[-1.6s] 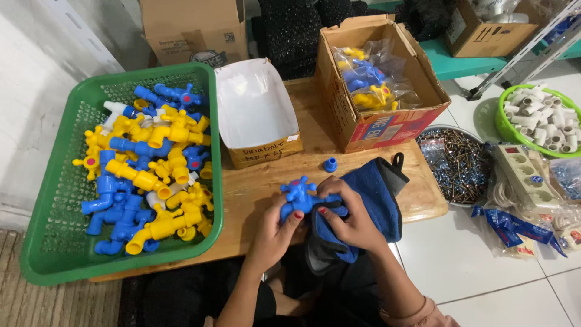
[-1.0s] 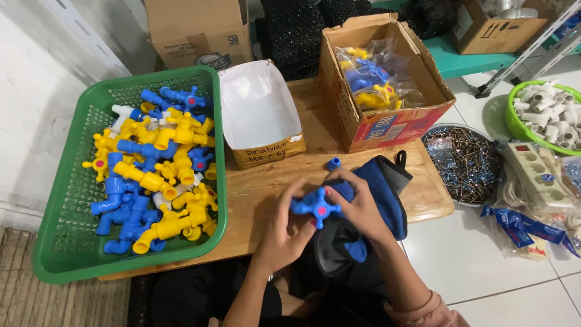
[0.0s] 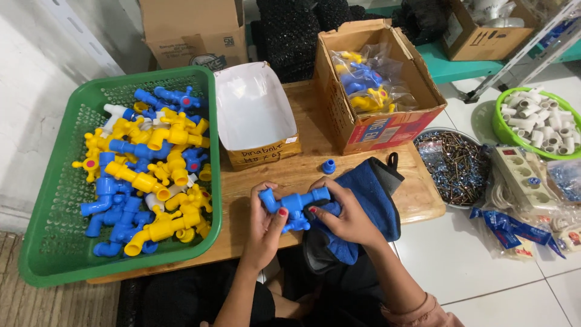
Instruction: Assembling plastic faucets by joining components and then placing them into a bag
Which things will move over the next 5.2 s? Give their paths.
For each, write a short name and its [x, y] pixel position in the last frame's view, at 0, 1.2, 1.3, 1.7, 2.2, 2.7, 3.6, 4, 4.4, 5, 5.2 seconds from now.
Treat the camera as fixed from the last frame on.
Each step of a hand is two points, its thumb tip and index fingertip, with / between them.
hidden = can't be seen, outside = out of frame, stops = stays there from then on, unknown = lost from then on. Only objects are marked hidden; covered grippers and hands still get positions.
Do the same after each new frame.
blue plastic faucet: [293, 205] [297, 204] [291, 205] [295, 210] [301, 207] [294, 204] [291, 204] [288, 209] [290, 194] [288, 196] [294, 202]
left hand: [283, 208]/[277, 190] [298, 213]/[282, 198] [287, 211]/[276, 197] [296, 220]/[281, 205] [286, 237]/[282, 177] [286, 215]/[289, 203] [286, 203]/[298, 202] [276, 200]/[273, 225] [287, 206]/[290, 208] [287, 205]/[291, 200] [291, 211]/[294, 200]
right hand: [310, 207]/[311, 198] [318, 198]/[311, 192] [319, 205]/[307, 192] [322, 193]/[307, 198] [331, 189]/[330, 207] [321, 209]/[316, 207] [316, 206]/[307, 200] [310, 230]/[306, 206] [327, 205]/[325, 201] [303, 208]/[303, 188] [310, 206]/[313, 207]

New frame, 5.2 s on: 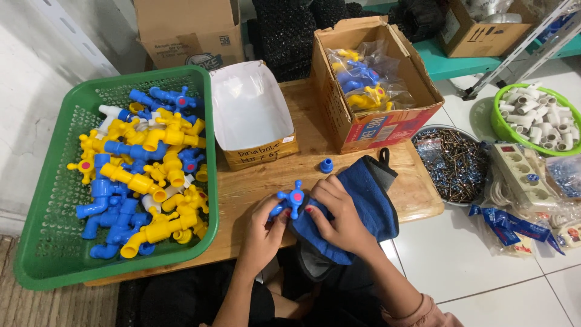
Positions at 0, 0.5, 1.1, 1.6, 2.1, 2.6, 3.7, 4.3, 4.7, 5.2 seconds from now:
blue plastic faucet: [290, 201] [290, 202] [293, 207] [296, 224] [291, 226] [297, 229] [293, 199] [274, 197] [286, 208] [299, 216]
left hand: [288, 210]/[291, 199] [292, 208]/[293, 209] [294, 212]/[301, 200] [293, 229]/[293, 220] [286, 224]/[288, 213] [290, 227]/[293, 217] [288, 208]/[249, 171] [267, 207]/[268, 184] [284, 204]/[300, 179] [292, 219]/[309, 195]
right hand: [307, 205]/[310, 206] [312, 198]/[319, 210] [314, 204]/[320, 215] [321, 195]/[310, 194] [315, 205]/[308, 192] [319, 215]/[319, 222] [316, 204]/[313, 206] [325, 201]/[321, 209] [308, 214]/[298, 195] [319, 214]/[322, 219]

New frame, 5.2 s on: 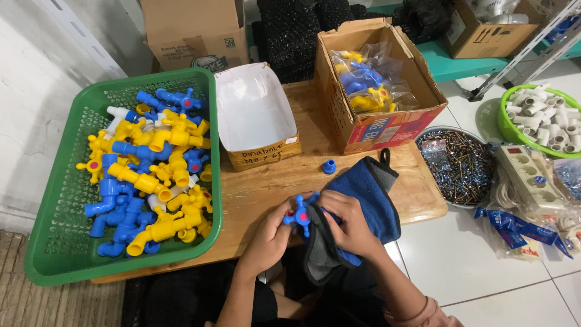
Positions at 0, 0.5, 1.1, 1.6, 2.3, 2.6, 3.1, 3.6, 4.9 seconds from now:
blue plastic faucet: [301, 215] [297, 207] [295, 211] [296, 214] [299, 225] [298, 219] [306, 218] [300, 214] [271, 198]
blue and grey cloth: [360, 209] [357, 212] [354, 209] [353, 207] [352, 209] [354, 208] [355, 209] [349, 217] [392, 176]
left hand: [294, 218]/[311, 194] [283, 218]/[299, 186] [287, 218]/[298, 201] [293, 214]/[305, 193] [291, 223]/[308, 201] [289, 218]/[311, 190] [289, 223]/[307, 195] [290, 213]/[307, 199] [264, 209]/[278, 197]
right hand: [320, 213]/[324, 218] [321, 204]/[307, 207] [304, 221]/[293, 199] [302, 224]/[300, 212] [307, 211]/[302, 211] [313, 225]/[298, 210] [316, 203]/[300, 210] [365, 175]/[356, 151] [385, 176]/[382, 150]

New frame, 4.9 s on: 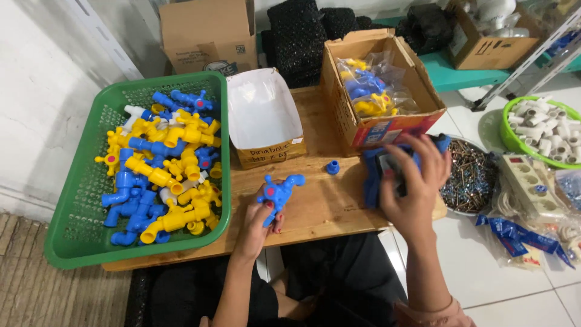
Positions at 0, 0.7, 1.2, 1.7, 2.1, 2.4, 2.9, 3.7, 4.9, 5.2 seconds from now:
blue plastic faucet: [277, 193] [285, 206] [278, 197] [293, 210] [290, 214] [288, 213] [287, 215] stops
small blue faucet nozzle: [332, 167] [330, 168] [314, 182] [316, 184] [316, 191] [316, 192] [315, 194] stops
left hand: [270, 203]/[284, 193] [292, 219]/[290, 194] [290, 207]/[258, 170] [307, 215]/[296, 181] [311, 220]/[300, 189] [304, 214]/[299, 188] [299, 218]/[296, 192] [306, 221]/[303, 194] [301, 217]/[301, 191] [301, 220]/[301, 194]
right hand: [386, 173]/[383, 147] [315, 193]/[318, 161] [311, 191]/[309, 177] [312, 192]/[307, 179] [312, 200]/[309, 187] [309, 202]/[308, 188] [307, 206]/[304, 190] [311, 193]/[304, 199] [305, 204]/[302, 192] [303, 210]/[301, 193]

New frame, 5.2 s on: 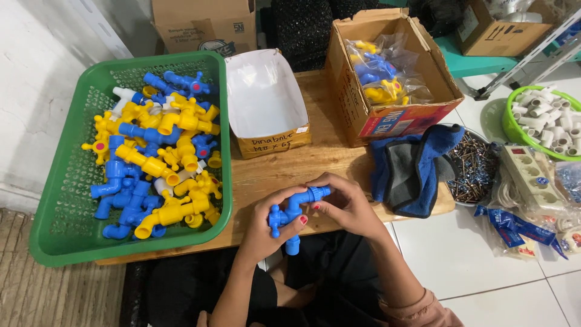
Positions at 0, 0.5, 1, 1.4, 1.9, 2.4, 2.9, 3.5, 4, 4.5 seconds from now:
blue plastic faucet: [290, 214] [290, 212] [291, 212] [288, 213] [288, 212] [294, 228] [295, 224] stops
left hand: [306, 217]/[306, 190] [308, 216]/[307, 189] [307, 211]/[308, 187] [307, 213]/[307, 186] [303, 209]/[303, 186] [303, 211]/[298, 204] [305, 201]/[307, 201] [304, 200]/[304, 197] stops
right hand: [308, 206]/[306, 188] [308, 201]/[307, 183] [310, 198]/[304, 184] [308, 192]/[298, 181] [311, 201]/[304, 186] [309, 208]/[305, 199] [309, 203]/[306, 193] [309, 200]/[303, 184] [308, 205]/[306, 188] [308, 205]/[307, 190]

